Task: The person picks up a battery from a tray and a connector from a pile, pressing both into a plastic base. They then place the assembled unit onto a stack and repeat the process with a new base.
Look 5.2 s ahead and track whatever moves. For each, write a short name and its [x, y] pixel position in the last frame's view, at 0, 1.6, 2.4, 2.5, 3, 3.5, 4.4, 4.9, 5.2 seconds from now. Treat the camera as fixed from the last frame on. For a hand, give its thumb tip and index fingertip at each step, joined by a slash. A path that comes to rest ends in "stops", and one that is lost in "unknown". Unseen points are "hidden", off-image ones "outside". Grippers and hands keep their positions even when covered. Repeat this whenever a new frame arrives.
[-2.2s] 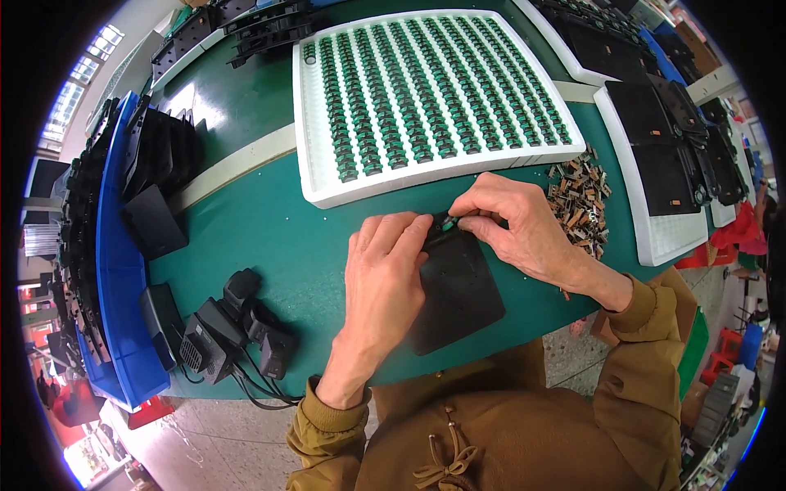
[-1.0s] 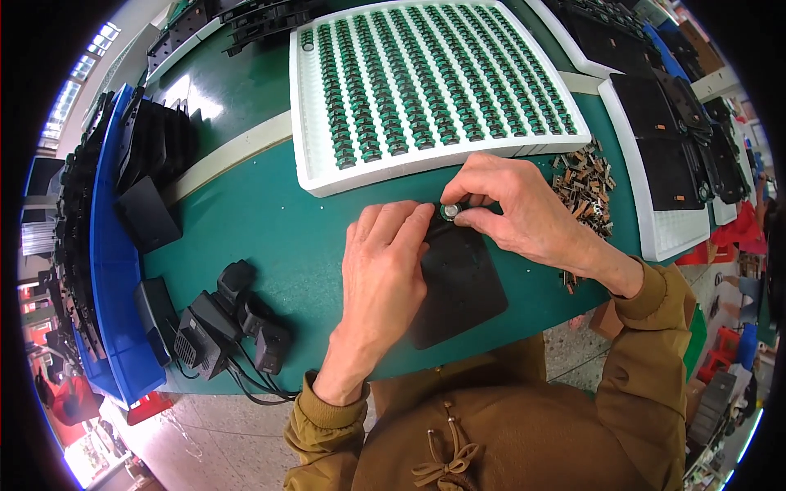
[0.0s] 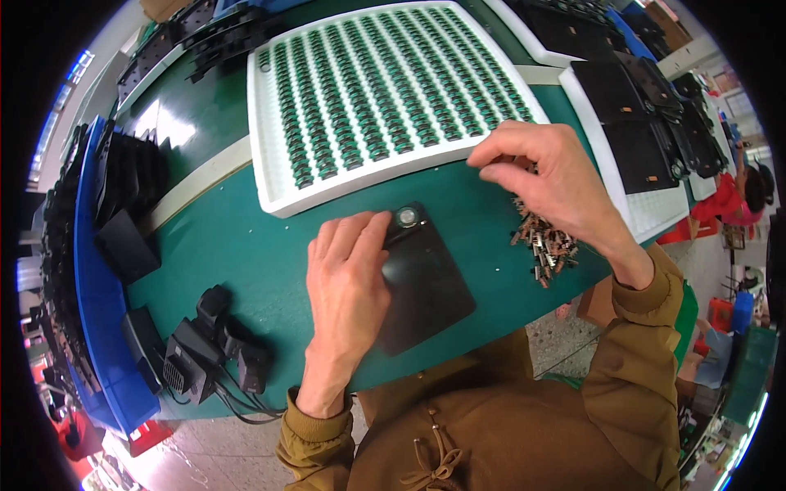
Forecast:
small brown metal connector: hidden [455, 230] [441, 257] [441, 257] [445, 257] [444, 259] [443, 257] [434, 261] [440, 266]
right hand: [486, 172]/[479, 163] [468, 235]/[461, 228] [450, 268]/[454, 258] [450, 268]/[455, 258] [452, 267]/[458, 263] [450, 265]/[458, 263] [450, 268]/[458, 266] [471, 271]/[476, 249] [458, 278]/[454, 260]

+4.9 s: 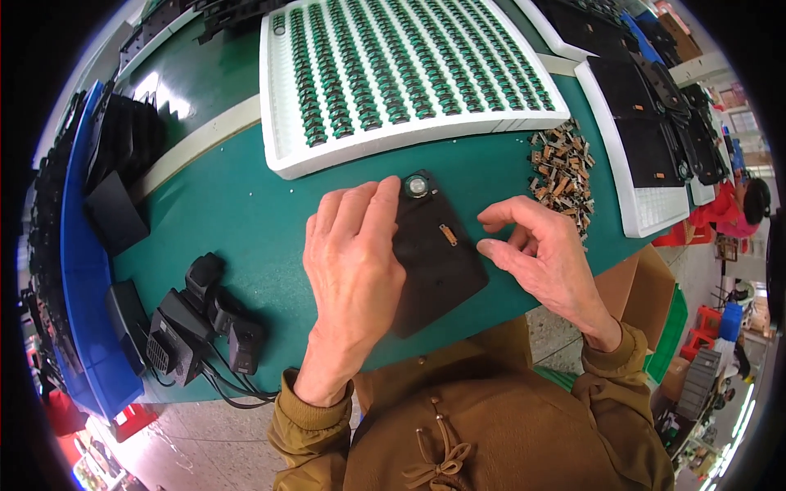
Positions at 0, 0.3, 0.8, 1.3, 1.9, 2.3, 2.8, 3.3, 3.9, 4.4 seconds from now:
black plastic base plate: [425, 255] [433, 261] [432, 260] [582, 224] [730, 179] [709, 159] [704, 154] stops
round coin battery with green rim: [416, 185] [421, 185] [423, 187] [577, 152] [720, 180] [705, 169] stops
small brown metal connector: [448, 234] [452, 241] [454, 243] [580, 219] [707, 187] [694, 173] hidden hidden hidden hidden
left hand: [377, 229]/[393, 181] [378, 230]/[396, 180] [378, 229]/[402, 179] [379, 223]/[346, 172] [390, 226]/[356, 181] [387, 222]/[361, 179] [390, 226]/[368, 182] [398, 232]/[379, 187] [396, 236]/[381, 190] [402, 237]/[383, 191]
right hand: [484, 248]/[489, 226] [470, 255]/[465, 236] [467, 260]/[467, 258] [590, 235]/[577, 232] [705, 187]/[703, 189] [691, 168]/[690, 174] [687, 167]/[686, 172] [686, 170]/[684, 173] [688, 176]/[684, 180] [686, 178]/[683, 180]

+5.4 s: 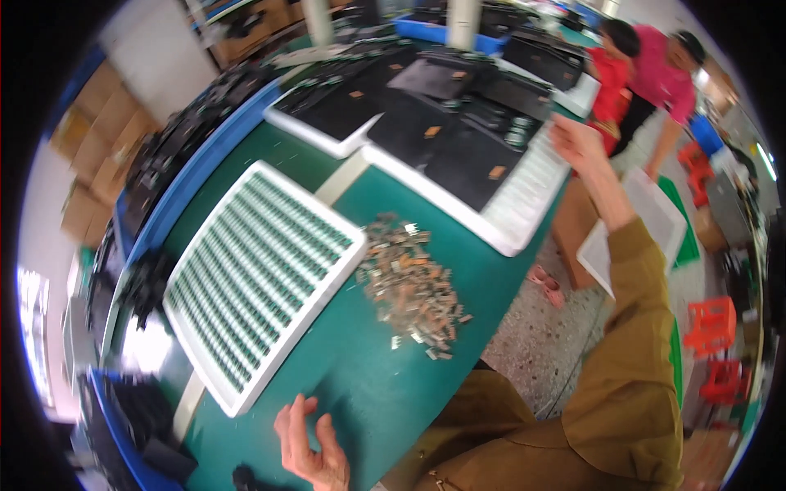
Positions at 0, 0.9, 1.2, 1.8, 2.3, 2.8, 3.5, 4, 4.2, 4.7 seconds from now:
black plastic base plate: [169, 460] [169, 460] [170, 455] [161, 436] [346, 446] [318, 430] [304, 434] [310, 430] [314, 428] [324, 427]
round coin battery with green rim: hidden hidden hidden hidden hidden hidden hidden [184, 284] [180, 292] [303, 373]
left hand: [325, 413]/[298, 396] [393, 397]/[370, 370] [398, 380]/[379, 358] [337, 410]/[320, 391] [281, 408]/[264, 397] [314, 405]/[292, 383] [319, 413]/[298, 384] [327, 412]/[299, 385] [328, 415]/[297, 382] [312, 405]/[294, 385]
right hand: [555, 115]/[556, 121] [187, 441]/[185, 423] [185, 445]/[193, 442] [241, 393]/[252, 387] [410, 431]/[403, 432] [390, 431]/[380, 429] [194, 283]/[191, 279] [186, 289]/[187, 279] [178, 297]/[176, 285] [310, 376]/[296, 368]

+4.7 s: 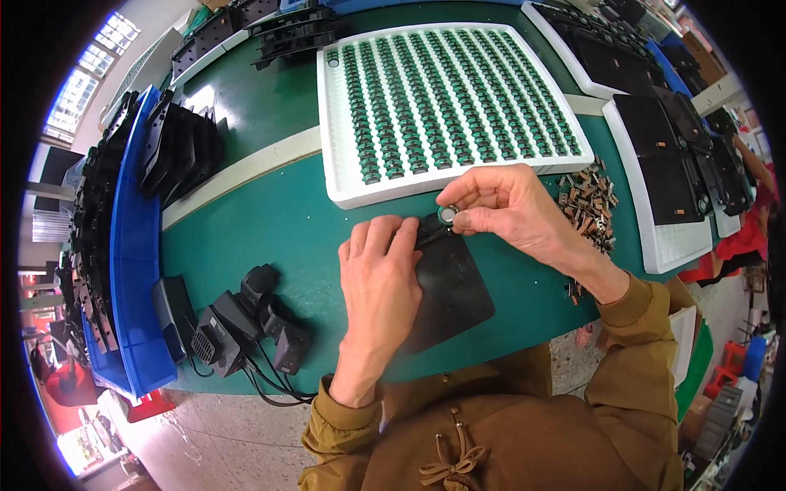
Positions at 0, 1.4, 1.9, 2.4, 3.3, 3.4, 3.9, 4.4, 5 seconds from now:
black plastic base plate: [440, 284] [437, 284] [436, 284] [432, 285] [424, 287] [424, 288] [432, 279] [441, 282] [443, 282]
round coin battery with green rim: [448, 215] [434, 224] [435, 225] [434, 226] [439, 228] [441, 228] [438, 224] [428, 228] [430, 226]
right hand: [455, 222]/[442, 205] [447, 230]/[434, 217] [444, 231]/[440, 221] [448, 226]/[447, 218] [434, 171]/[430, 158] [412, 124]/[405, 115] [451, 161]/[437, 155] [562, 220]/[557, 218] [536, 215]/[527, 212]

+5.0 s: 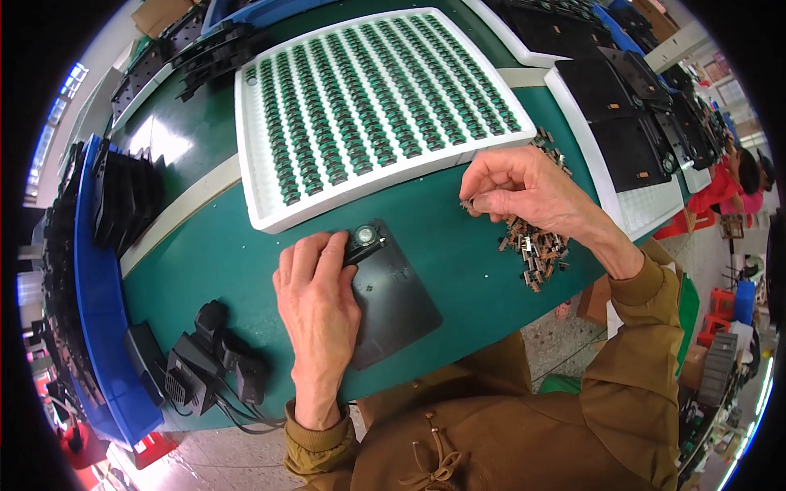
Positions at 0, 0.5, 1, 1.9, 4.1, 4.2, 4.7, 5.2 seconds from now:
black plastic base plate: [381, 295] [384, 294] [386, 292] [387, 291] [690, 165] [684, 155] [665, 136] [663, 134]
round coin battery with green rim: [365, 234] [368, 234] [371, 232] [372, 231] [720, 172] [712, 167] [694, 149] [690, 148]
small brown metal connector: [469, 206] [419, 266] [429, 264] [403, 276] [707, 187] [699, 177] [682, 157] [677, 155]
left hand: [343, 273]/[342, 236] [345, 271]/[345, 234] [348, 270]/[347, 236] [348, 281]/[348, 235] [374, 278]/[338, 235] stops
right hand: [477, 205]/[467, 202] [441, 245]/[431, 240] [439, 272]/[420, 262] [416, 274]/[394, 266] [703, 197]/[701, 189] [696, 182]/[697, 182] [679, 162]/[680, 161] [677, 161]/[679, 162]

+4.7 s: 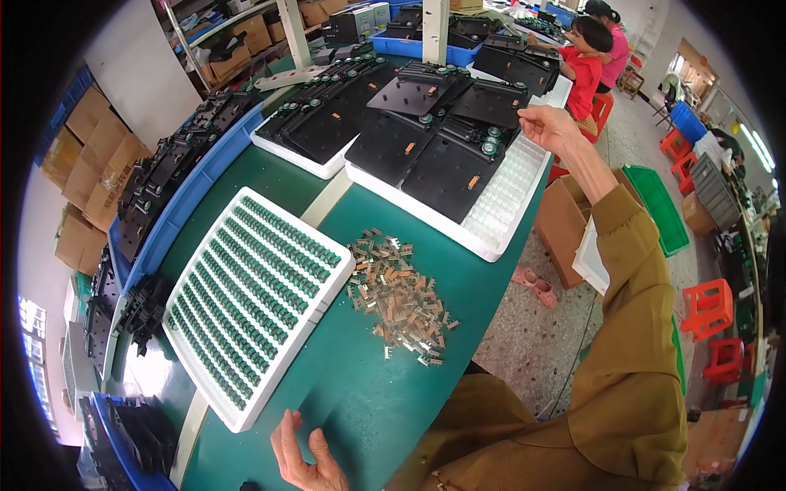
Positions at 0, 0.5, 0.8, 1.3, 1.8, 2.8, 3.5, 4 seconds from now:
black plastic base plate: [489, 103] [484, 105] [473, 106] hidden hidden hidden hidden hidden
black plastic base plate: hidden hidden hidden [128, 311] [128, 311] [130, 306] [296, 417] [336, 426]
left hand: [317, 427]/[285, 412] [320, 428]/[287, 413] [320, 431]/[292, 415] [364, 419]/[338, 392] [379, 400]/[360, 373] [382, 410]/[360, 390] outside [302, 428]/[281, 409]
right hand: [518, 111]/[518, 110] [514, 114]/[516, 112] [506, 108]/[509, 102] [260, 375]/[245, 365] [148, 440]/[132, 422] [139, 288]/[133, 275] [344, 397]/[295, 397] [375, 398]/[346, 407]

